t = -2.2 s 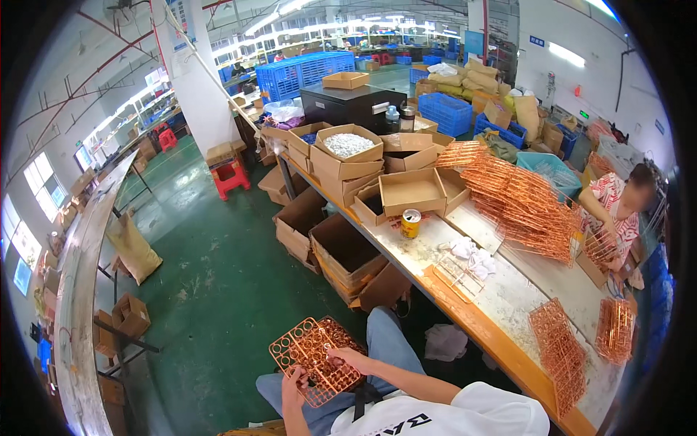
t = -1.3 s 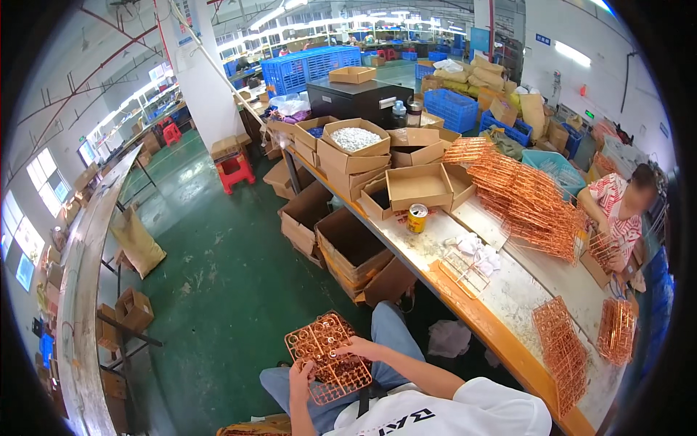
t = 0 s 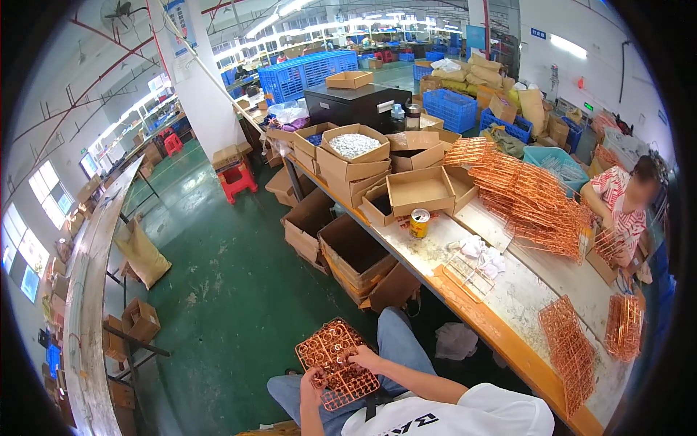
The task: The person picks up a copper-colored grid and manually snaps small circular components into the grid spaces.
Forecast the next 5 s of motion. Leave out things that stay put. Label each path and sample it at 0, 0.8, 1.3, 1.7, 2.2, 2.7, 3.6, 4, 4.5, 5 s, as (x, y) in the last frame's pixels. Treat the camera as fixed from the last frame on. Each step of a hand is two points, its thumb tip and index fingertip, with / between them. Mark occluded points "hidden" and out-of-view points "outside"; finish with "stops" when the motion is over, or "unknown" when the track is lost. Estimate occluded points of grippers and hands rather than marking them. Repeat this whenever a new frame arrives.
copper-colored plastic grid: (338, 370) (335, 365) (328, 357) (338, 363) (344, 380) (346, 374) (333, 394) (341, 386) (337, 386) (336, 377)
left hand: (313, 368)/(318, 369) (303, 362)/(312, 374) (294, 358)/(305, 373) (304, 364)/(314, 375) (312, 368)/(319, 371) (327, 368)/(322, 371) (315, 391)/(314, 388) (318, 384)/(321, 379) (314, 377)/(319, 376) (306, 366)/(312, 370)
right hand: (347, 360)/(342, 361) (343, 346)/(350, 355) (351, 324)/(346, 341) (341, 332)/(342, 342) (341, 352)/(341, 355) (343, 352)/(349, 354) (324, 377)/(320, 378) (335, 369)/(333, 369) (330, 359)/(333, 365) (333, 355)/(335, 358)

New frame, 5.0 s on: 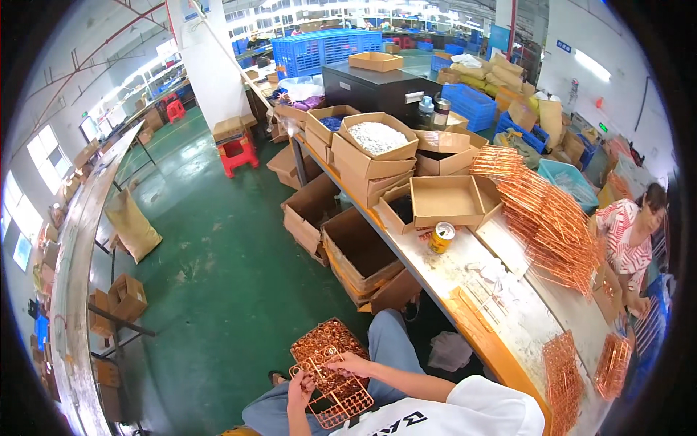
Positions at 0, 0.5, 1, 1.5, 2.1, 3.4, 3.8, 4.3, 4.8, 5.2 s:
copper-colored plastic grid: (331, 387) (331, 390) (337, 393) (338, 395) (336, 394) (342, 397) (346, 386) (353, 384) (350, 378) (352, 376)
left hand: (300, 372)/(305, 376) (304, 372)/(306, 377) (297, 374)/(308, 380) (303, 370)/(303, 371) (302, 367)/(305, 372) (308, 373)/(312, 371) (319, 367)/(321, 366) (323, 367)/(322, 365) (322, 363)/(317, 362) (323, 364)/(314, 364)
right hand: (330, 365)/(332, 369) (334, 341)/(333, 357) (328, 357)/(330, 359) (325, 360)/(326, 358) (325, 357)/(330, 359) (330, 363)/(336, 364) (338, 359)/(343, 357) (350, 359)/(358, 354) (342, 354)/(353, 349) (345, 350)/(352, 346)

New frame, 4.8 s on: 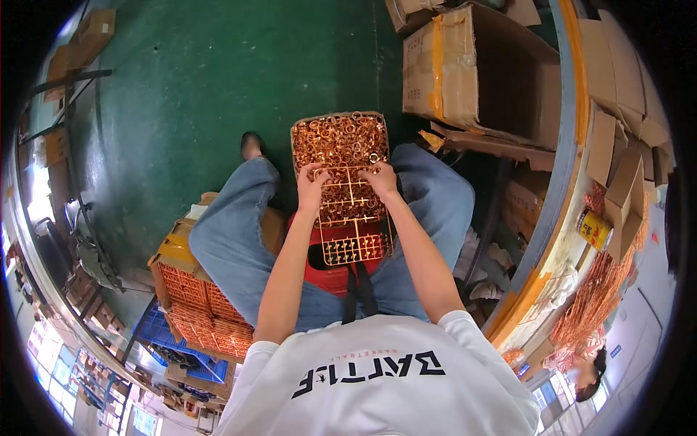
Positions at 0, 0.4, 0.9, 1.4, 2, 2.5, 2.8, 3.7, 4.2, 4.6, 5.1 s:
copper-colored plastic grid: (351, 215) (352, 207) (352, 207) (351, 209) (345, 199) (341, 199) (312, 196) (279, 182) (534, 324) (626, 283) hidden
left hand: (325, 174)/(319, 167) (323, 167)/(311, 160) (322, 169)/(304, 162) (323, 171)/(307, 160) (322, 177)/(311, 160) (312, 183)/(317, 168) (267, 190)/(271, 171) (248, 170)/(249, 149) (509, 291)/(536, 221) (368, 257)/(377, 218) (384, 231)/(397, 208)
right hand: (358, 174)/(373, 172) (363, 167)/(373, 164) (362, 165)/(374, 163) (365, 165)/(374, 157) (366, 171)/(374, 156) (366, 171)/(371, 157) (368, 171)/(372, 154) (384, 172)/(373, 167) (542, 343)/(543, 329) (618, 303)/(616, 300) (491, 368)/(503, 372)

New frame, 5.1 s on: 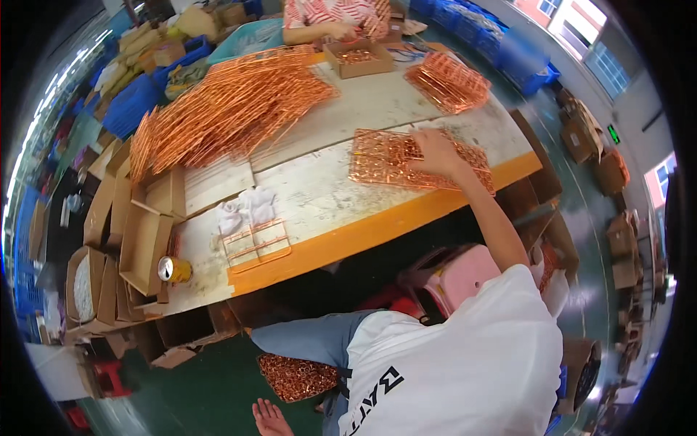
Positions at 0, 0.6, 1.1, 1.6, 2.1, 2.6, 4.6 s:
copper-colored plastic grid: (401, 159) (394, 154) (326, 201) (251, 389) (267, 416) (286, 403) (295, 390)
left hand: (257, 415)/(255, 402) (259, 403)/(256, 392) (249, 392)/(254, 373) (279, 420)/(274, 413) (306, 418)/(293, 417) (317, 415)/(306, 415) (326, 397)/(316, 401)
right hand: (410, 166)/(409, 135) (416, 180)/(419, 159) (375, 232)/(371, 213) (279, 375)/(259, 373) (295, 411)/(288, 410) (301, 394)/(287, 394) (309, 382)/(312, 383)

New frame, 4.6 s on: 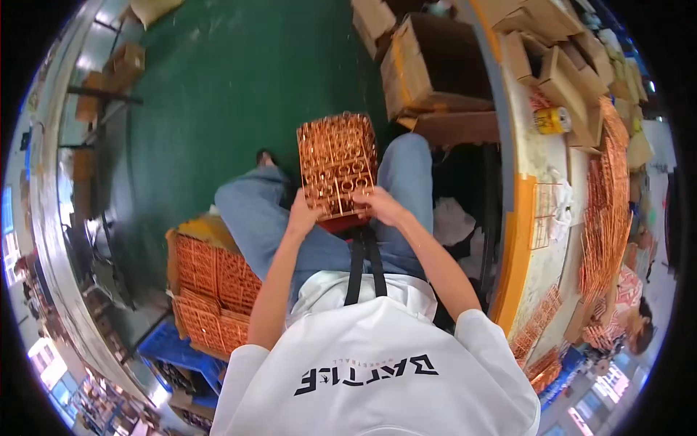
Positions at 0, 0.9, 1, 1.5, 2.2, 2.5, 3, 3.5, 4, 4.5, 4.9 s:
copper-colored plastic grid: (337, 169) (333, 154) (332, 155) (335, 154) (347, 157) (339, 156) (338, 157) (337, 156) (336, 162) (322, 156) (337, 156)
left hand: (322, 209)/(316, 193) (332, 177)/(323, 169) (333, 179)/(324, 171) (333, 172)/(327, 164) (331, 169)/(332, 168) (327, 167)/(326, 170) (328, 169)/(328, 173) (328, 167)/(327, 167) (328, 172)/(329, 171) (313, 174)/(313, 166) (314, 174)/(317, 169)
right hand: (355, 197)/(352, 198) (354, 165)/(353, 154) (355, 165)/(354, 154) (358, 162)/(357, 148) (359, 165)/(357, 158) (354, 170)/(353, 166) (352, 166)/(353, 163) (349, 169)/(350, 168) (355, 168)/(356, 166) (336, 173)/(334, 170) (348, 172)/(345, 165)

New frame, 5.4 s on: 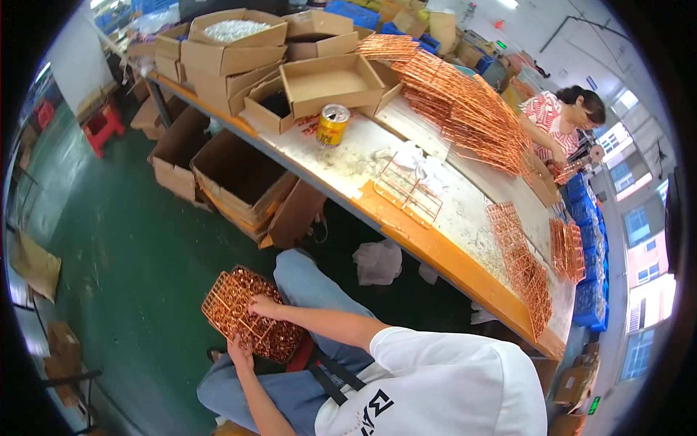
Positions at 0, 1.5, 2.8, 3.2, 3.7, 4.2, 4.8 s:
copper-colored plastic grid: (240, 308) (248, 310) (243, 312) (246, 320) (248, 320) (252, 323) (258, 327)

